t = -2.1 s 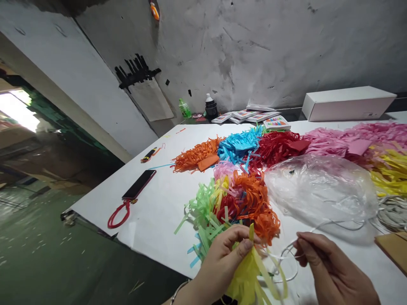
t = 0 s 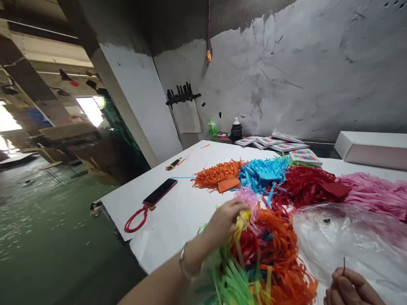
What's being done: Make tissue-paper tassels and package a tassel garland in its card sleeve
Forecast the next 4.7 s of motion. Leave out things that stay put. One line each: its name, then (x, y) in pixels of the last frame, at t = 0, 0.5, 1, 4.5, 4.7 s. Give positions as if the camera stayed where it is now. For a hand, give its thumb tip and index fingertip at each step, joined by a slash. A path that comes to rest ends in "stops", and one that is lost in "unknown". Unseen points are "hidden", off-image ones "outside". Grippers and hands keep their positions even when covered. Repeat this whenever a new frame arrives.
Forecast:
pink tissue tassel: (247, 202) (230, 171) (286, 268) hidden hidden
orange tissue tassel: (277, 237) (277, 237) (277, 237) (294, 262) (305, 286)
left hand: (243, 218)/(255, 214) (231, 176)/(230, 172) (288, 273)/(283, 259) (292, 294)/outside outside

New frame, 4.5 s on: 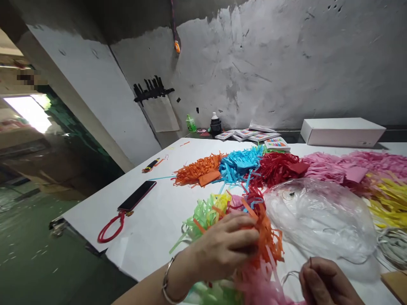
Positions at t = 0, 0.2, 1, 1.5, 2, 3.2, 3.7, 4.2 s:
pink tissue tassel: hidden hidden outside (261, 289) (262, 287) outside hidden hidden
orange tissue tassel: (256, 229) (267, 246) (267, 255) (199, 247) hidden outside (240, 275) (240, 275)
red tissue tassel: (230, 222) (230, 222) (230, 222) (233, 222) (234, 223) (255, 284) (251, 260) (255, 257)
white garland ribbon: hidden hidden (341, 263) (329, 265) (332, 265) (331, 272) hidden hidden
thin threading needle: hidden hidden hidden (280, 259) (282, 254) (275, 268) hidden hidden
left hand: (252, 252)/(254, 265) (274, 304)/outside (254, 243)/(263, 241) (221, 220)/(229, 217) (228, 239)/(240, 238) (261, 259)/(261, 257) (254, 260)/(258, 269) (254, 260)/(257, 270)

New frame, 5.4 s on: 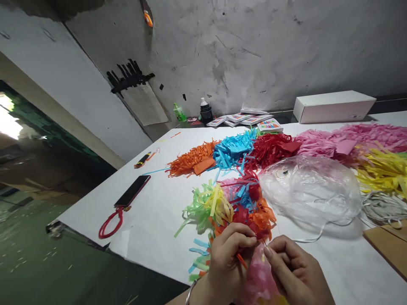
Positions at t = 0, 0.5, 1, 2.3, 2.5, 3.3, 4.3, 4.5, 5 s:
yellow tissue tassel: hidden hidden hidden (275, 302) (278, 302) hidden (334, 260) stops
pink tissue tassel: (259, 275) hidden hidden (260, 279) (261, 279) (261, 287) (305, 229) stops
orange tissue tassel: (240, 259) (235, 251) (234, 249) (237, 254) (239, 260) (240, 253) (235, 250) (226, 236) (208, 239)
red tissue tassel: (248, 233) (252, 234) (253, 235) (259, 237) (262, 238) (254, 267) (274, 214) stops
blue tissue tassel: (243, 197) (243, 197) (243, 197) (243, 197) (243, 197) (243, 197) (243, 197) (240, 194) (238, 218)
green tissue tassel: hidden hidden hidden hidden hidden hidden (263, 259) (266, 271) (266, 271)
white garland ribbon: (315, 238) hidden hidden (316, 240) (316, 241) (315, 239) (294, 212) (294, 214) (300, 214)
left hand: (252, 242)/(255, 250) (253, 240)/(250, 246) (255, 241)/(249, 246) (256, 243)/(255, 253) (257, 246)/(258, 257) (266, 249)/(266, 238) (247, 222)/(249, 226) (233, 200)/(238, 191) (220, 213)/(225, 208)

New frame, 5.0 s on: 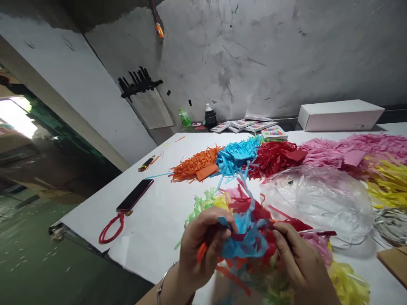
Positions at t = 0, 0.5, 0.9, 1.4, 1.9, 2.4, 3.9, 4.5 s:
orange tissue tassel: (213, 258) (241, 295) (239, 297) (245, 288) (245, 285) (252, 284) (248, 285) (247, 282)
blue tissue tassel: (245, 237) (257, 263) (256, 263) (257, 256) (260, 254) (260, 267) stops
white garland ribbon: (308, 231) (301, 240) (300, 241) (299, 238) (299, 235) (299, 235) (300, 241) (300, 241)
left hand: (225, 229)/(231, 224) (262, 249)/(257, 248) (262, 250)/(256, 249) (264, 257)/(260, 255) (265, 260)/(262, 259) (270, 269)/(273, 275) (255, 244)/(255, 243) (256, 240)/(251, 241)
right hand: (279, 234)/(271, 230) (273, 271)/(261, 264) (274, 271)/(265, 266) (276, 277)/(267, 265) (271, 261)/(265, 255) (272, 258)/(267, 263) (276, 270)/(268, 266) (278, 267)/(271, 273)

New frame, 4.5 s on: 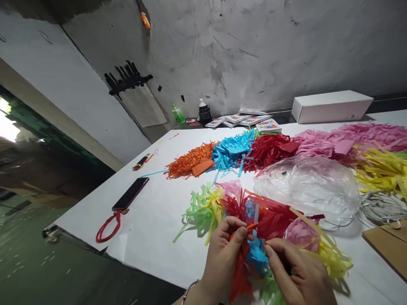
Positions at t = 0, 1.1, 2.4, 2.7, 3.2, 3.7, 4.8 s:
yellow tissue tassel: (332, 256) (332, 256) outside outside hidden hidden hidden
orange tissue tassel: (242, 267) (247, 273) outside (397, 219) stops
red tissue tassel: (273, 219) (273, 219) (346, 245) (354, 230) stops
blue tissue tassel: (257, 252) (261, 263) (388, 243) (369, 240) stops
green tissue tassel: (270, 291) (270, 291) outside outside hidden hidden hidden
light green tissue tassel: (198, 212) (198, 212) (198, 212) (198, 212) (198, 212) (198, 212) (196, 220)
white garland ribbon: (291, 225) (294, 225) (240, 192) (306, 198) (284, 205) (296, 218) (282, 245)
left hand: (248, 227)/(245, 229) (258, 240)/(252, 237) (138, 188)/(131, 195) (245, 196)/(244, 206) unknown
right hand: (270, 250)/(264, 257) (263, 246)/(258, 236) outside (346, 213)/(331, 196) (287, 228)/(278, 224) unknown

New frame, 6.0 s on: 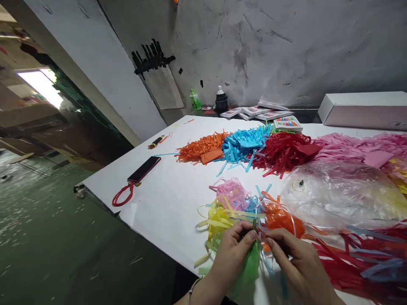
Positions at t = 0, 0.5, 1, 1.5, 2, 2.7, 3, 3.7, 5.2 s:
light green tissue tassel: (249, 263) (246, 262) (251, 262) (252, 267) (258, 278) (250, 281) (262, 283) (258, 273) (238, 275)
yellow tissue tassel: (218, 222) (218, 222) (218, 222) (218, 222) (218, 222) (260, 226) (262, 227) (264, 236) (257, 244)
white garland ribbon: (262, 241) (264, 247) (263, 244) (265, 256) (265, 234) (292, 224) (299, 220) (306, 221) (286, 235)
thin threading needle: (263, 236) (264, 235) hidden hidden hidden hidden hidden (272, 225) (295, 210)
left hand: (259, 233)/(259, 234) (255, 229)/(260, 233) (264, 242)/(264, 244) (265, 247)/(255, 223) (250, 261)/(254, 227) (257, 226)/(253, 226) (268, 238)/(278, 241) (267, 220)/(266, 230) (217, 193)/(225, 189)
right hand: (269, 243)/(264, 246) (271, 243)/(264, 243) (268, 246)/(263, 252) (263, 243)/(258, 236) (276, 230)/(274, 240) (269, 258)/(261, 258) (278, 238)/(274, 247) (277, 233)/(270, 237) (292, 222)/(288, 226)

